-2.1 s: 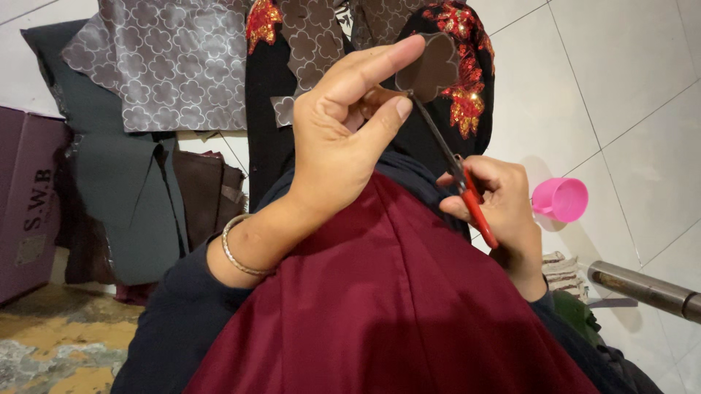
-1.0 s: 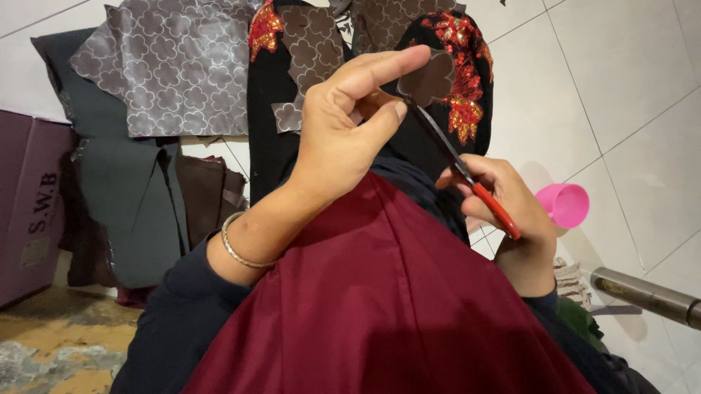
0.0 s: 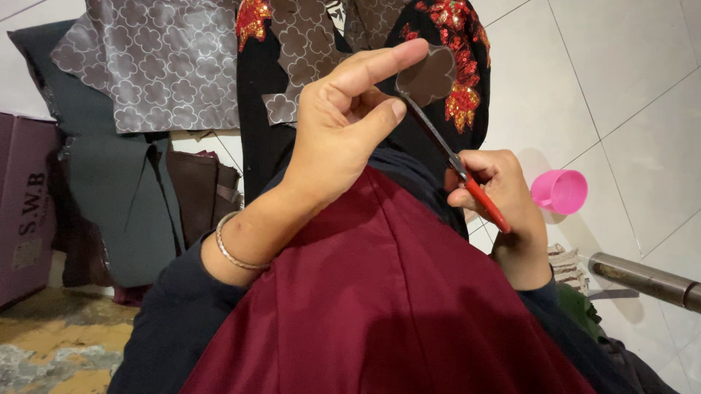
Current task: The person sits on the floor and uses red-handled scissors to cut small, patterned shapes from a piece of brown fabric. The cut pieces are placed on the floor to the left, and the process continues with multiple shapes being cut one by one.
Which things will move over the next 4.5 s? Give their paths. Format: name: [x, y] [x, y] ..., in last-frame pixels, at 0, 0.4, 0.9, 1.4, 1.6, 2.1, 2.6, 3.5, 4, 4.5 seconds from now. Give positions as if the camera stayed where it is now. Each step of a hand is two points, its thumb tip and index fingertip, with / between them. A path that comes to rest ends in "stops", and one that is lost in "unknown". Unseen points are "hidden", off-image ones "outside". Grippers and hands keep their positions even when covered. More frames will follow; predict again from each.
red-handled scissors: [457, 164] [453, 163] [464, 148] [477, 132] [538, 112] hidden hidden outside outside outside
brown flower-patterned fabric sheet: [307, 50] [307, 50] [307, 50] [307, 50] [341, 40] hidden hidden hidden outside outside
left hand: [398, 112]/[411, 58] [396, 110]/[408, 36] unknown
right hand: [450, 205]/[459, 193] [452, 204]/[460, 196] [455, 177]/[456, 170] [465, 153]/[469, 157] [518, 132]/[520, 142] [652, 108]/[641, 108] outside outside outside outside

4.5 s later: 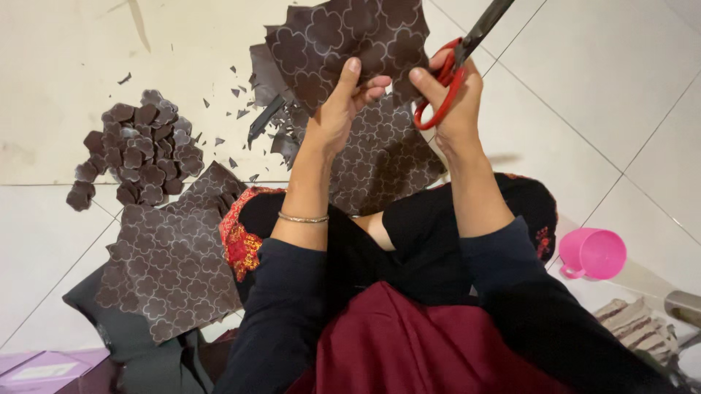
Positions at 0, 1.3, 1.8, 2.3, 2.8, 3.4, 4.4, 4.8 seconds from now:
red-handled scissors: [460, 55] [426, 70] [395, 102] [394, 132] [406, 136] [413, 133] stops
brown flower-patterned fabric sheet: [345, 44] [376, 33] [327, 35] [349, 76] [372, 93] [384, 94] [389, 96] [390, 97]
left hand: [359, 53]/[384, 62] [374, 64]/[370, 38] [334, 44]/[316, 16] [359, 79]/[340, 58] [384, 95]/[368, 78] [392, 104]/[380, 85] [392, 106]/[381, 90] [394, 108]/[384, 92]
right hand: [416, 71]/[436, 66] [391, 88]/[403, 79] [382, 120]/[388, 125] [381, 148]/[392, 152] [395, 153]/[399, 153] [409, 155]/[407, 153] [417, 158]/[419, 159] [418, 159]/[416, 157]

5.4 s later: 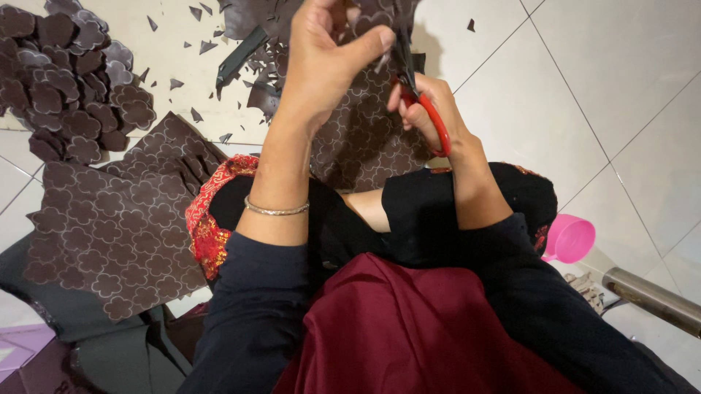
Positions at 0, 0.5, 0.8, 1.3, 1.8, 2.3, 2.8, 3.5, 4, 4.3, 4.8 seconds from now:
brown flower-patterned fabric sheet: [383, 13] [392, 20] [394, 24] [395, 29] [397, 30] [417, 14] [399, 15] [400, 15] [397, 15] [402, 13] [403, 13]
left hand: [391, 31]/outside [400, 38]/[385, 4] [399, 44]/[386, 3] [399, 54]/[385, 11] [399, 60]/[387, 9] [386, 31]/[383, 25] [390, 25]/outside [392, 31]/outside [388, 29]/outside [388, 29]/outside [386, 33]/outside
right hand: [414, 112]/[399, 109] [416, 115]/[409, 112] [430, 115]/[400, 111] [428, 121]/[411, 117] [430, 122]/[407, 116] [405, 105]/[399, 103] [413, 105]/[399, 104] [420, 107]/[405, 108] [419, 106]/[407, 109] [423, 106]/[409, 109] [424, 105]/[401, 106]

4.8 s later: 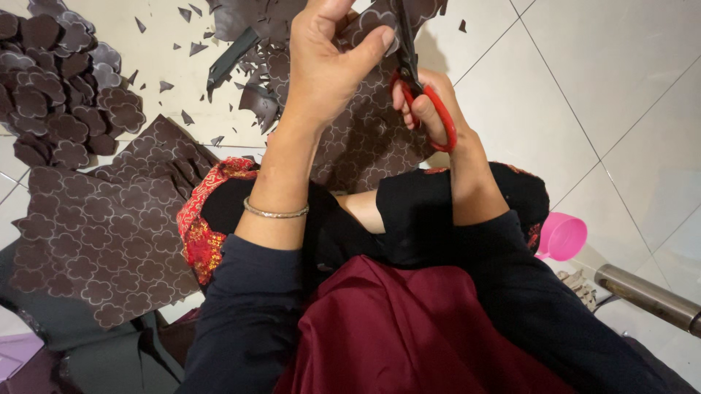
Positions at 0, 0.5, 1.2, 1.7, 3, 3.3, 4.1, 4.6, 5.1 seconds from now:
red-handled scissors: [410, 74] [410, 76] [408, 79] [402, 76] [398, 83] [397, 82] [391, 90] [393, 102] [401, 108]
brown flower-patterned fabric sheet: [405, 13] [414, 18] [420, 21] [414, 11] [411, 19] [412, 21] [394, 32] [398, 52] [412, 58]
left hand: [388, 33]/outside [385, 39]/[380, 6] [380, 45]/[368, 34] [377, 40]/outside [373, 43]/[362, 8] [369, 49]/[362, 2] [358, 35]/[344, 8] [357, 66]/[358, 29] [358, 77]/[365, 32]
right hand: [426, 105]/[402, 105] [432, 110]/[407, 112] [429, 115]/[409, 115] [423, 110]/[394, 112] [422, 115]/[386, 116] [420, 119]/[401, 122] [401, 124]/[390, 123] [418, 137]/[401, 138] [428, 141]/[415, 145]

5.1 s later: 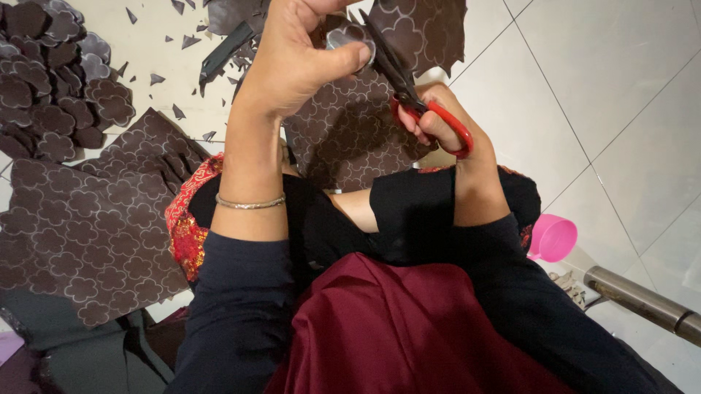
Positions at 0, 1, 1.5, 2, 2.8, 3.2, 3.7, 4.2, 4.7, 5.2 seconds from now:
red-handled scissors: [406, 90] [378, 85] [378, 92] [375, 79] [369, 75] [367, 74] [373, 61] [374, 61] [355, 74] [351, 73]
brown flower-patterned fabric sheet: [421, 33] [377, 33] [378, 42] [376, 22] [372, 12] [365, 10] outside [132, 24] stops
left hand: [364, 53]/[373, 5] [342, 31]/[327, 16] [344, 37]/[324, 18] [342, 19]/outside [340, 14]/outside [335, 15]/outside outside outside outside outside
right hand: [435, 121]/[419, 131] [380, 112]/[378, 120] [397, 121]/[379, 131] [375, 107]/[367, 118] [379, 97]/[367, 117] [377, 93]/[371, 120] [381, 82]/[358, 98] [356, 90]/[368, 95] [339, 101]/[355, 101] [338, 101]/[356, 107]

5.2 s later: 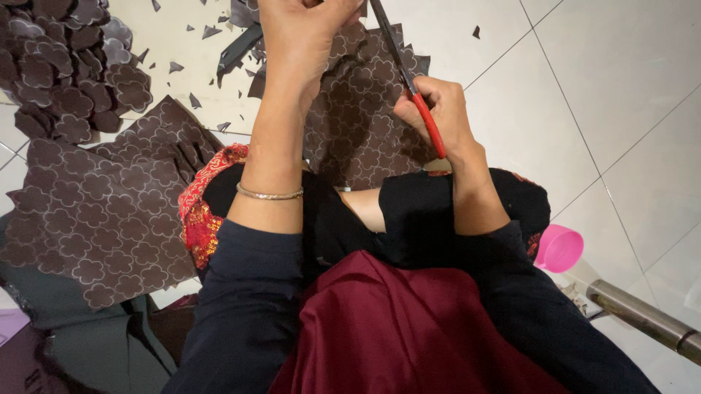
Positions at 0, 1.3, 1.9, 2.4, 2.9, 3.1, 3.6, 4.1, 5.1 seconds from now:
red-handled scissors: [407, 79] [461, 51] [486, 46] [403, 74] [398, 88] [396, 90] stops
small brown flower cutout: [359, 7] [399, 59] [430, 30] outside [345, 16] [344, 21] [342, 26] [339, 26] [337, 24]
left hand: outside/[347, 3] [395, 69]/[399, 26] [414, 41]/[424, 23] outside outside outside/[336, 11] outside/[330, 29] [338, 0]/[331, 22] outside/[308, 30]
right hand: [394, 104]/[406, 110] [413, 68]/[423, 71] [433, 51]/[441, 56] [392, 100]/[401, 104] [379, 114]/[399, 114] [378, 115]/[398, 116] [378, 118]/[400, 121] [375, 118]/[392, 122] [376, 119]/[391, 120]

